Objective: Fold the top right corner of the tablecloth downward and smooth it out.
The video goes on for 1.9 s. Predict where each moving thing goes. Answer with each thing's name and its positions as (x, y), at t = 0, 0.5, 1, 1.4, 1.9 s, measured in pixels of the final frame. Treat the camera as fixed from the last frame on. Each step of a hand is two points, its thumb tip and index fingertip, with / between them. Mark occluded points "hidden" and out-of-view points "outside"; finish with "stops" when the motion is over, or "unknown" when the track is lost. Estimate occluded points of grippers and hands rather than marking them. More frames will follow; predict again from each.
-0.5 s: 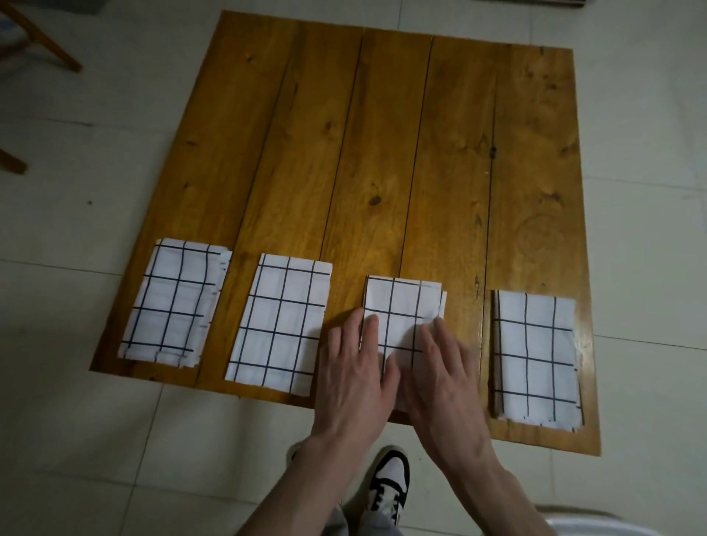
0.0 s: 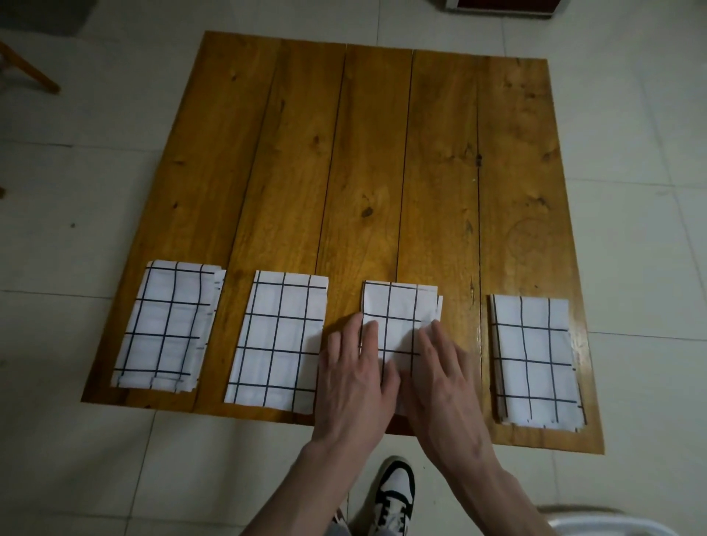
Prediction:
left hand: (389, 362)/(372, 328) (389, 369)/(368, 329) (491, 373)/(473, 337) (533, 383)/(503, 346) (525, 380)/(498, 347)
right hand: (405, 373)/(426, 334) (417, 366)/(440, 321) (528, 378)/(550, 335) (556, 390)/(572, 346) (541, 392)/(554, 348)

